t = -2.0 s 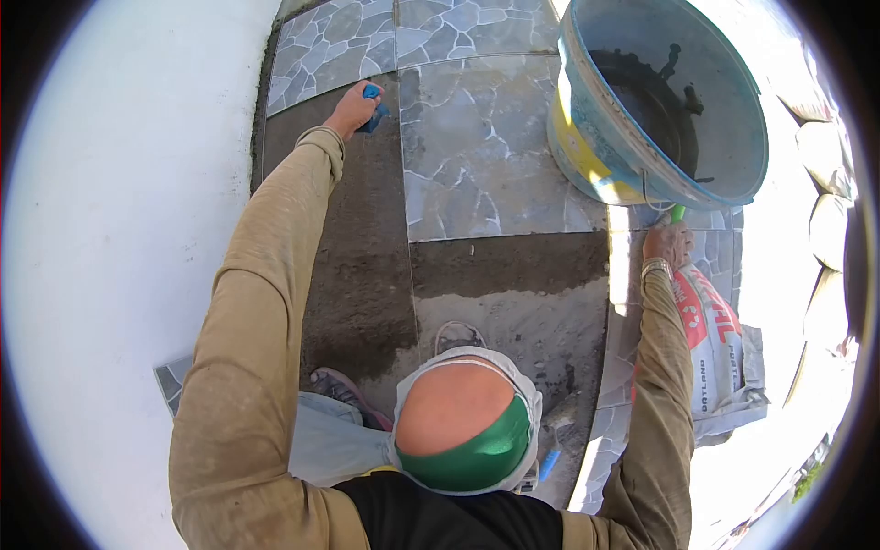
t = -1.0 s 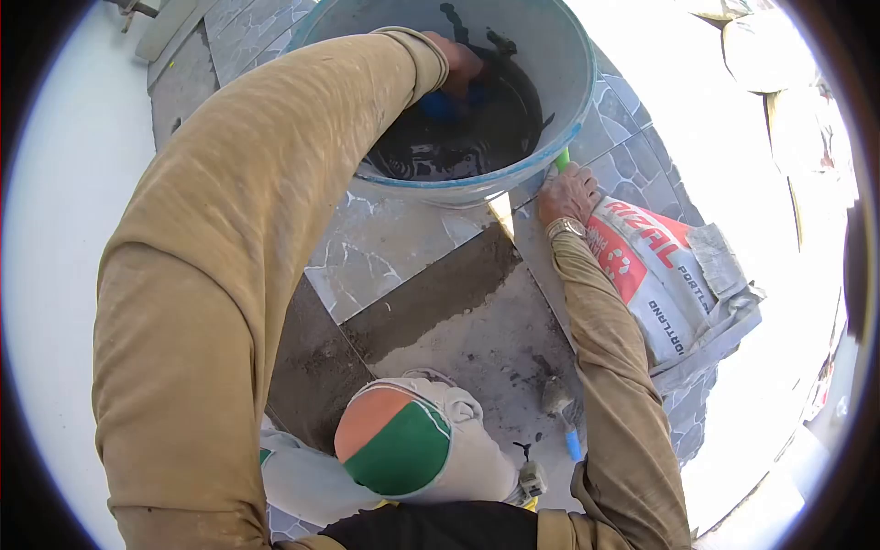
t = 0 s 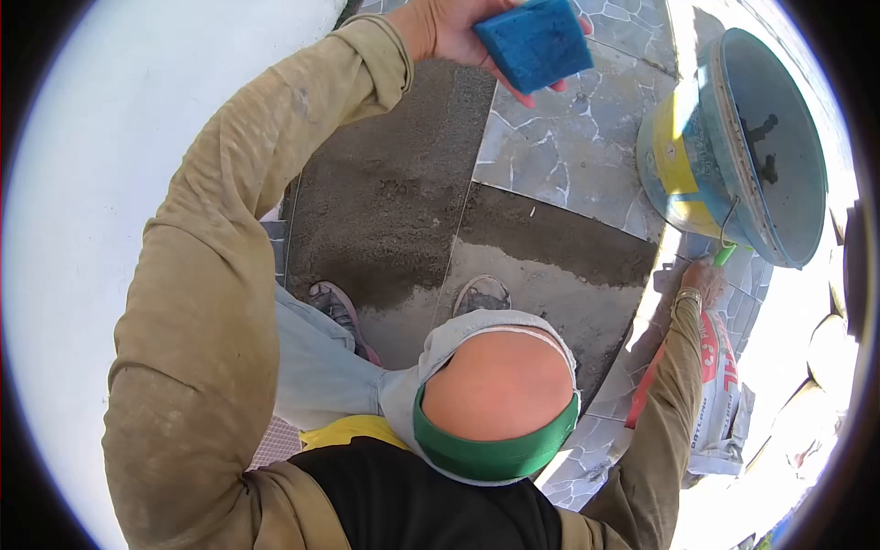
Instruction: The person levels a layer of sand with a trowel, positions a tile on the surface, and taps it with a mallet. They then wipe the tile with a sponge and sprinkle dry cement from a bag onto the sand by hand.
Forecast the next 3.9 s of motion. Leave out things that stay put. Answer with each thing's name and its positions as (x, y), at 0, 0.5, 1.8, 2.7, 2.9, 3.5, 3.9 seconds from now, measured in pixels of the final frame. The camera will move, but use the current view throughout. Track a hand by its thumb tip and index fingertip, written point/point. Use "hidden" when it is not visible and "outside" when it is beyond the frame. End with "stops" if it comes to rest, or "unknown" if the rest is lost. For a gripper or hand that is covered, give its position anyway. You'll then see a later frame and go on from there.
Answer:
blue sponge: (535, 44) (413, 152) outside (706, 156) (780, 167) (450, 42) (463, 12)
left hand: outside/(587, 37) (429, 140)/(427, 138) outside (715, 178)/(708, 179) (799, 178)/(786, 185) (480, 17)/(474, 33) outside/(471, 6)

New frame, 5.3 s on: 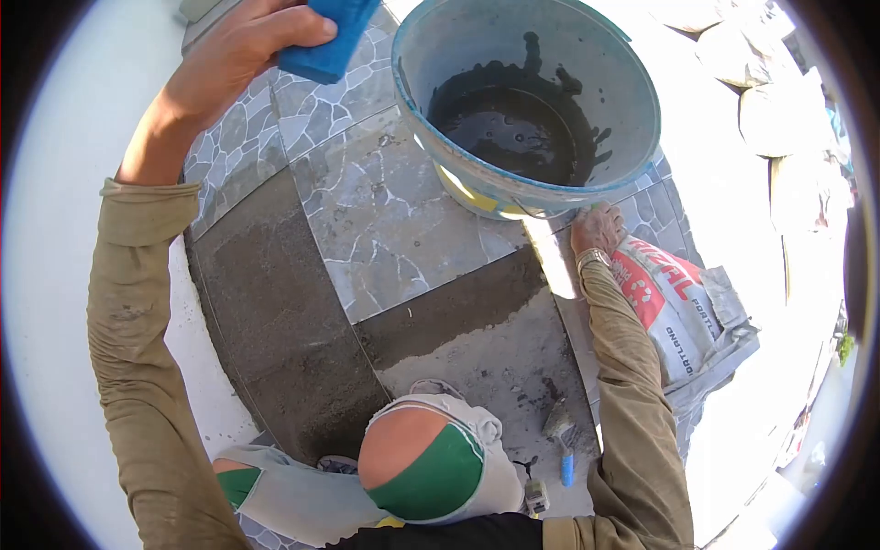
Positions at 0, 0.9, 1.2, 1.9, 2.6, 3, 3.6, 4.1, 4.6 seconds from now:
blue sponge: (330, 33) (561, 90) (275, 164) (227, 297) (225, 274) (508, 95) (512, 141) (262, 190) (264, 266)
left hand: (323, 29)/outside (564, 72)/(582, 91) (228, 134)/(318, 116) (220, 284)/(222, 283) (212, 251)/(222, 257) (517, 92)/(525, 65) (519, 148)/(522, 145) (224, 161)/(292, 134) (271, 256)/(273, 258)

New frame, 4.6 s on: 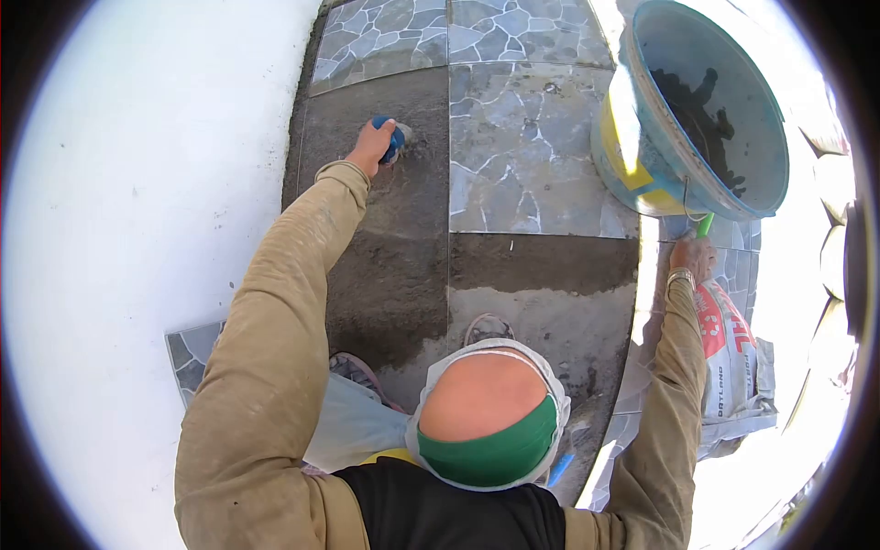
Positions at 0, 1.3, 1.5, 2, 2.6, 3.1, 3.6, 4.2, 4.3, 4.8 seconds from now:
blue sponge: (390, 139) (280, 165) (288, 158) (299, 152) (332, 158) (755, 96) hidden hidden hidden hidden
white and red cement bag: (734, 366) (706, 383) (708, 373) (704, 365) (699, 379) (697, 351) (705, 349) (724, 351) (710, 360) (690, 366)
left hand: (404, 133)/(401, 137) (284, 159)/(286, 164) (292, 149)/(296, 152) (299, 142)/(303, 145) (323, 137)/(328, 133) (786, 132)/(733, 24) (692, 329)/(675, 299) (721, 315)/(730, 322) (696, 329)/(707, 341) (672, 330)/(683, 342)
right hand: (692, 230)/(703, 242) (724, 456)/(729, 451) (726, 397)/(727, 392) (650, 290)/(660, 291) (691, 439)/(693, 438) (723, 431)/(725, 432) (740, 421)/(740, 413) (701, 447)/(707, 438) (690, 461)/(696, 449) (682, 466)/(685, 455)

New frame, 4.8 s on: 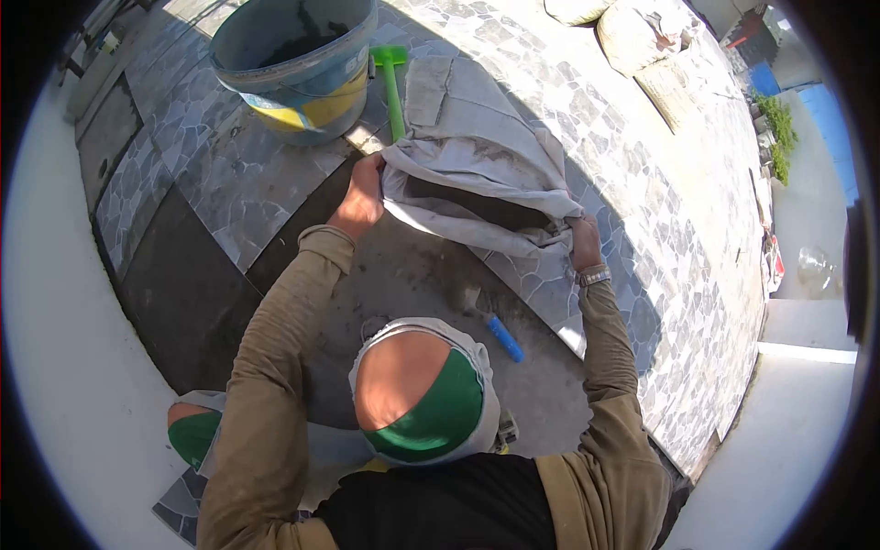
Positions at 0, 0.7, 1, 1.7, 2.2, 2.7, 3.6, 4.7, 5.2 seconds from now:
white and red cement bag: (478, 165) (467, 184) (494, 178) (493, 169) (489, 161) (500, 177) (504, 157) stops
left hand: (388, 154)/(414, 151) (366, 171)/(387, 160) (418, 166)/(418, 167) (423, 121)/(419, 131) (507, 220)/(519, 207) (474, 207)/(460, 174) (469, 149)/(463, 147) (430, 144)/(435, 133) (451, 207)/(450, 201)
right hand: (564, 214)/(554, 205) (547, 244)/(535, 240) (575, 193)/(565, 187) (582, 150)/(565, 147) (541, 137)/(548, 125) (549, 138)/(556, 122) (540, 210)/(537, 201) (526, 193)/(521, 178) (535, 212)/(528, 195)

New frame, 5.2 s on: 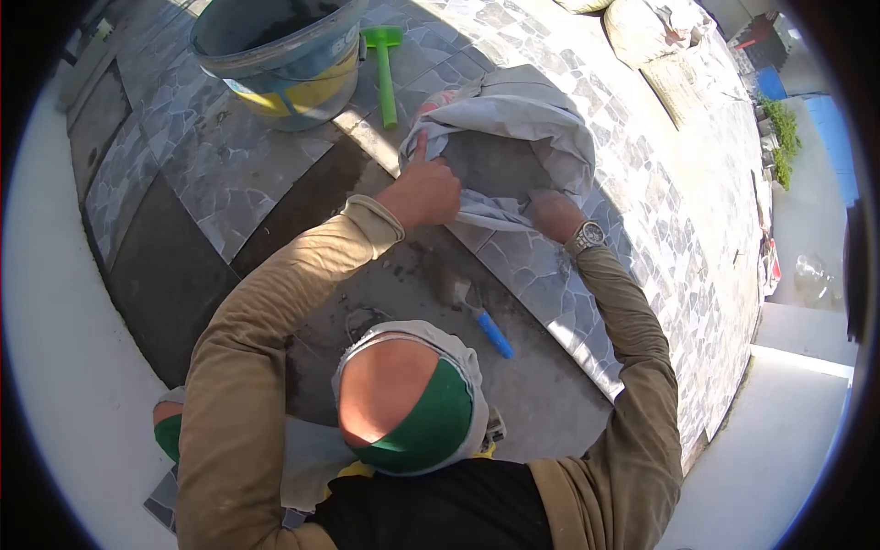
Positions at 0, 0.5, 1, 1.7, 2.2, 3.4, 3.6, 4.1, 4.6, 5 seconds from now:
left hand: (442, 200)/(441, 193) (191, 249)/(198, 234) (215, 316)/(222, 299) (131, 324)/(128, 308) (102, 335)/(99, 326) (79, 318)/(77, 307) (76, 314)/(75, 303) (84, 309)/(88, 303) (166, 328)/(161, 292) (190, 303)/(186, 275)
right hand: (531, 206)/(525, 188) (471, 164)/(497, 151) (515, 135)/(513, 145) (173, 337)/(178, 336) (172, 358)/(175, 355) (134, 302)/(136, 307) (143, 332)/(150, 335) (180, 274)/(177, 264) (503, 149)/(508, 147) (450, 142)/(465, 131)

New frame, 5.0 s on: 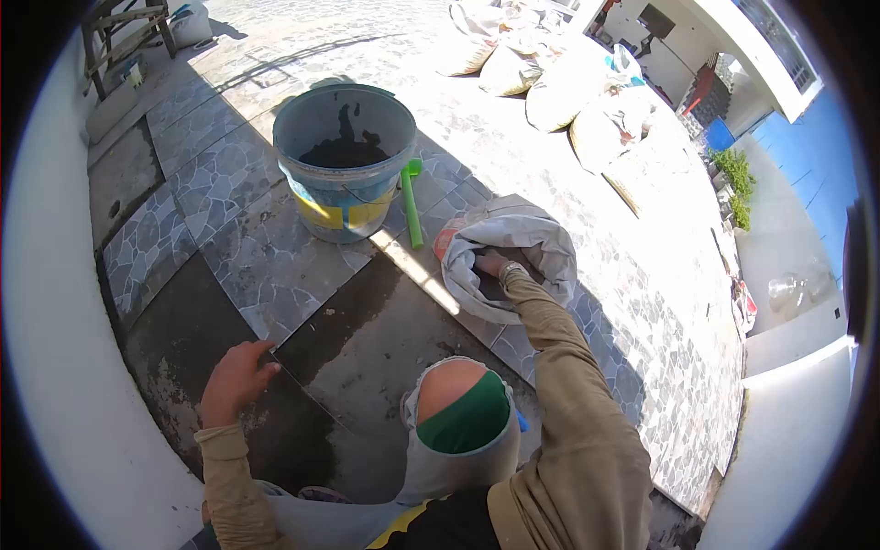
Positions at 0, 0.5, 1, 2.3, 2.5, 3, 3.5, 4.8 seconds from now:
left hand: (275, 370)/(269, 346) (291, 396)/(288, 388) (287, 378)/(286, 367) (156, 353)/(153, 340) (146, 349)/(143, 337) (154, 341)/(157, 341) (218, 364)/(209, 329) (261, 363)/(257, 339)
right hand: (467, 259)/(474, 250) (523, 247)/(522, 255) (259, 377)/(263, 378) (167, 322)/(165, 323) (167, 379)/(170, 383) (204, 331)/(209, 330) (505, 265)/(506, 265) (489, 285)/(509, 277)

